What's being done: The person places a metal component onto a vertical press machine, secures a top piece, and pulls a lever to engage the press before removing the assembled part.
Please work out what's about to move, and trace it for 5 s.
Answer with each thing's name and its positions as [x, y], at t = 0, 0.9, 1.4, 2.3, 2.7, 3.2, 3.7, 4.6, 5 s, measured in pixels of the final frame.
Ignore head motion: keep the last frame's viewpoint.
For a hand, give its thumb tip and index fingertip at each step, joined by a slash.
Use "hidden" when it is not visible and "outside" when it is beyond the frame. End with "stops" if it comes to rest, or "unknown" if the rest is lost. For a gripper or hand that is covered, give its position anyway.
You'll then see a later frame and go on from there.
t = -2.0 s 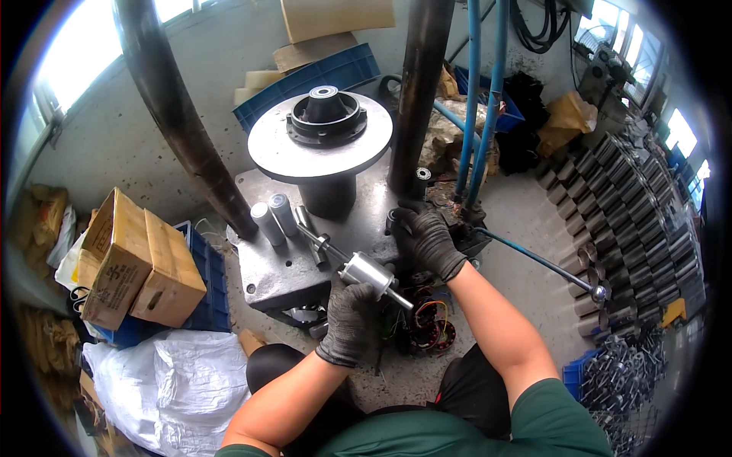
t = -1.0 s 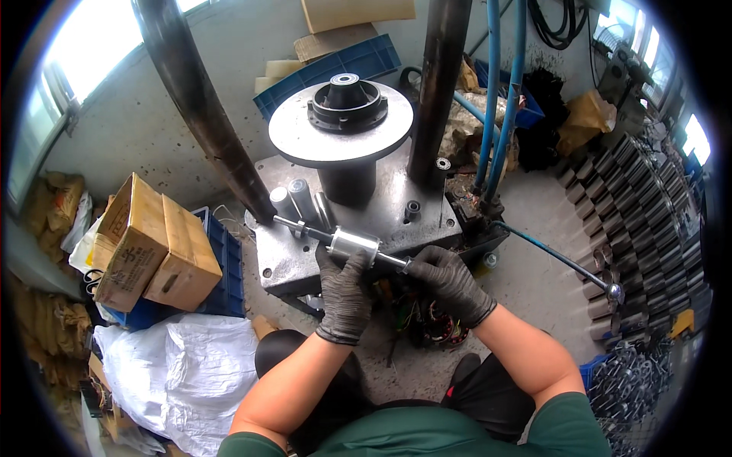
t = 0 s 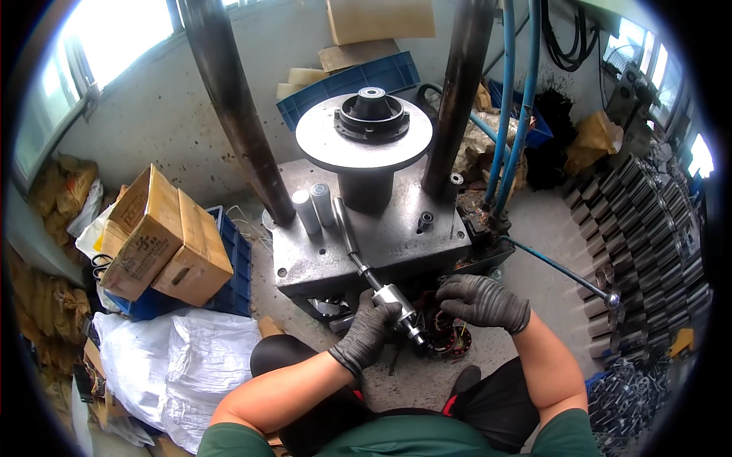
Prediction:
silver rotor with shaft: [392, 303] [409, 290] [423, 309] [348, 60] [350, 63] [360, 65] [359, 62] [365, 65] [367, 65]
long steel sleeve tube: [344, 226] [355, 241] [426, 240] outside outside outside outside stops
blue lever with ball knob: [560, 266] [560, 266] [550, 262] [548, 260] [545, 259] [544, 277] [536, 286] [548, 274] [561, 262]
small ring bearing: [413, 332] [427, 317] hidden hidden hidden hidden hidden hidden hidden
left hand: [398, 306]/[387, 292] [425, 294]/[397, 273] [430, 328]/[421, 291] [359, 71]/[352, 35] [369, 66]/[357, 44] [375, 50]/[362, 49] [372, 48]/[359, 49] [378, 47]/[361, 48] [382, 47]/[365, 48]
right hand: [447, 309]/[441, 295] [375, 267]/[368, 259] [569, 274]/[559, 267] [551, 298]/[552, 279] [555, 296]/[555, 278] [550, 329]/[549, 317] [544, 345]/[550, 345] [566, 315]/[561, 302] [587, 266]/[588, 253]

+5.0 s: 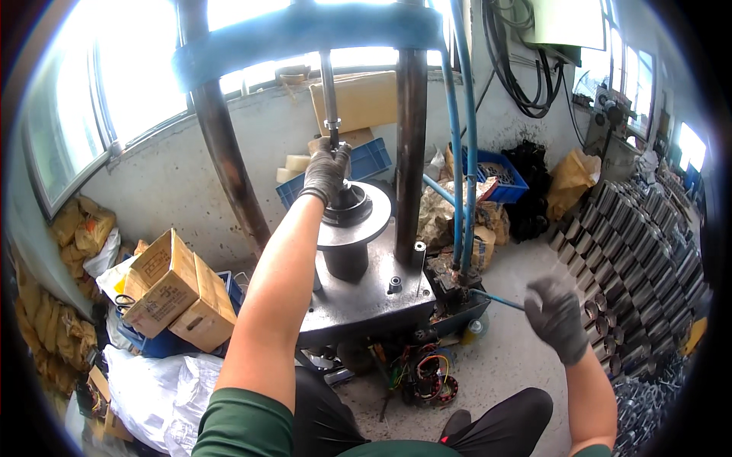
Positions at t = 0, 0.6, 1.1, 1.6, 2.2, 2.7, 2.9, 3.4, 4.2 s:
long steel sleeve tube: [328, 89] [326, 90] [328, 90] [329, 89] [329, 89] [329, 90] [328, 90] [328, 91] [334, 110]
blue lever with ball knob: [510, 303] [507, 301] [505, 320] [506, 319] [505, 319] [506, 320] [504, 317] [504, 318] [508, 307]
right hand: [531, 301]/[531, 289] [525, 301]/[527, 282] [519, 360]/[517, 354] [522, 357]/[519, 354] [522, 361]/[522, 360] [522, 364]/[524, 364] [522, 357]/[519, 355] [522, 362]/[519, 359] [537, 311]/[535, 303]

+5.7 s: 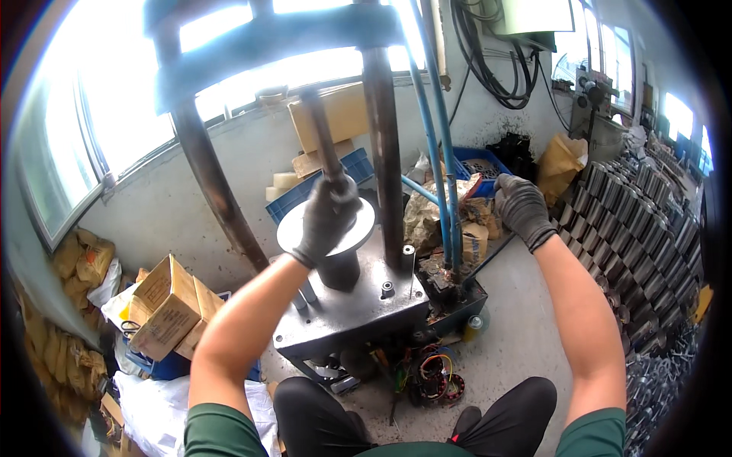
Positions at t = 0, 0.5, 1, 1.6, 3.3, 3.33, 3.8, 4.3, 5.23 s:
silver rotor with shaft: [341, 192] [385, 357] [370, 334] [412, 378] hidden hidden hidden hidden hidden
long steel sleeve tube: [321, 131] [342, 299] [327, 296] stops
blue lever with ball knob: [492, 254] [502, 291] [499, 301] [505, 298] stops
small ring bearing: hidden [399, 379] [384, 350] [410, 406] hidden hidden hidden hidden hidden
left hand: [353, 198]/[351, 190] [387, 354]/[383, 336] [364, 319]/[369, 322] [404, 376]/[408, 367] [446, 396]/[462, 382] [448, 393]/[462, 380] [366, 344]/[368, 332] [220, 451]/[215, 446] outside
right hand: [502, 191]/[500, 187] [533, 260]/[534, 258] [535, 303]/[552, 275] [411, 388]/[412, 372] unknown

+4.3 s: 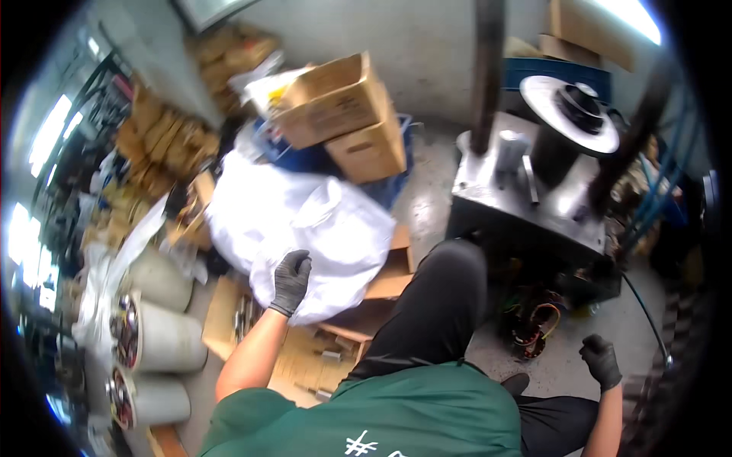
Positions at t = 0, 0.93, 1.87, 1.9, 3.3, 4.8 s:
silver rotor with shaft: hidden [342, 352] [326, 180] [359, 171] [542, 277] [542, 229]
small ring bearing: [589, 213] [589, 213] [589, 213] [589, 213] [572, 238] [522, 186]
small ring bearing: hidden hidden hidden hidden [592, 215] [562, 267]
left hand: [311, 261]/[310, 253] [340, 341]/[342, 346] [313, 180]/[327, 160] [345, 174]/[360, 156] [553, 287]/[549, 274] [544, 226]/[537, 218]
right hand: [587, 351]/[586, 346] [595, 339]/[594, 334] [589, 237]/[595, 225] [588, 236]/[595, 224] [576, 246]/[573, 235] [560, 272]/[559, 263]

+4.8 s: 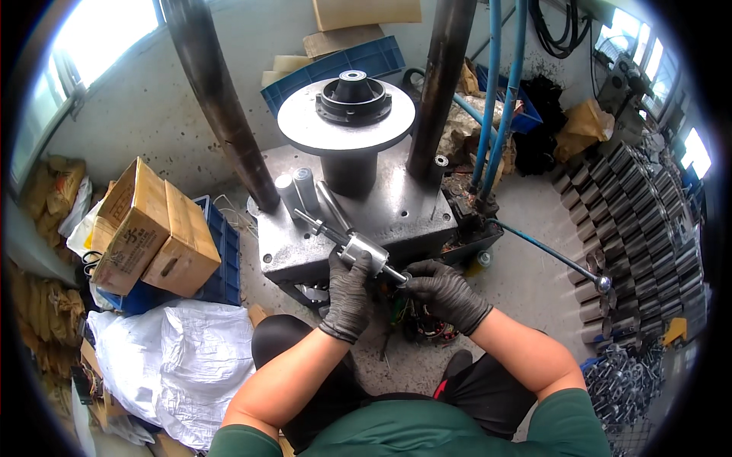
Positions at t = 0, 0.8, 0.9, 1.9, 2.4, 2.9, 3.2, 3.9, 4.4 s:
silver rotor with shaft: [365, 254] [379, 259] [379, 258] [385, 287] [387, 276] [398, 295] [396, 302] [329, 44] [333, 50]
long steel sleeve tube: [334, 207] [334, 207] [334, 207] [334, 207] [335, 209] [351, 235] [376, 222] outside outside
small ring bearing: [317, 227] [338, 232] [338, 232] [359, 252] [370, 258] [381, 264] [387, 267] [301, 11] [323, 16]
small ring bearing: [406, 280] [421, 290] [420, 288] [405, 317] [406, 306] [411, 322] hidden hidden hidden
left hand: [363, 251]/[354, 245] [377, 254]/[372, 250] [377, 254]/[373, 251] [388, 279]/[385, 278] [389, 267]/[386, 266] [411, 300]/[392, 272] [408, 313]/[393, 272] [343, 49]/[315, 12] [345, 58]/[335, 25]
right hand: [409, 282]/[405, 270] [419, 299]/[419, 268] [419, 299]/[420, 271] [442, 280]/[444, 263] [354, 233]/[337, 221] [382, 261]/[370, 254] [479, 270]/[477, 255] [551, 250]/[562, 242] [562, 251]/[564, 246]

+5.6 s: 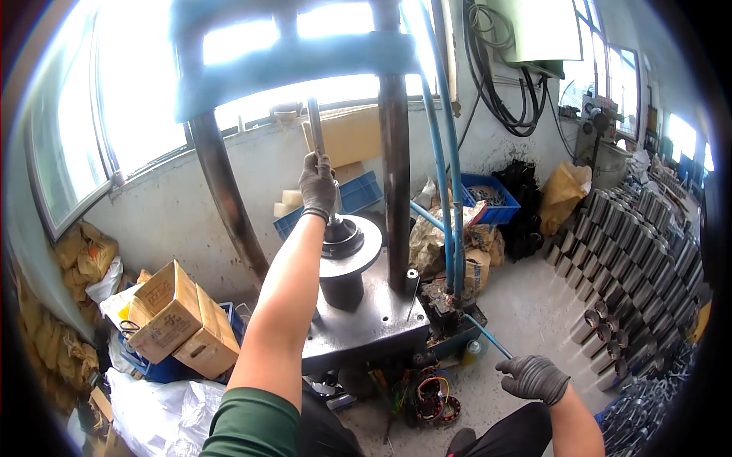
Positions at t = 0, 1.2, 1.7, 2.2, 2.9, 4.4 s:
blue lever with ball knob: [493, 340] [496, 332] [498, 340] [500, 320] [496, 321] [498, 338]
right hand: [507, 379]/[502, 370] [514, 367]/[509, 359] [514, 383]/[517, 381] [521, 316]/[521, 303] [516, 327]/[517, 307] [516, 378]/[515, 375]

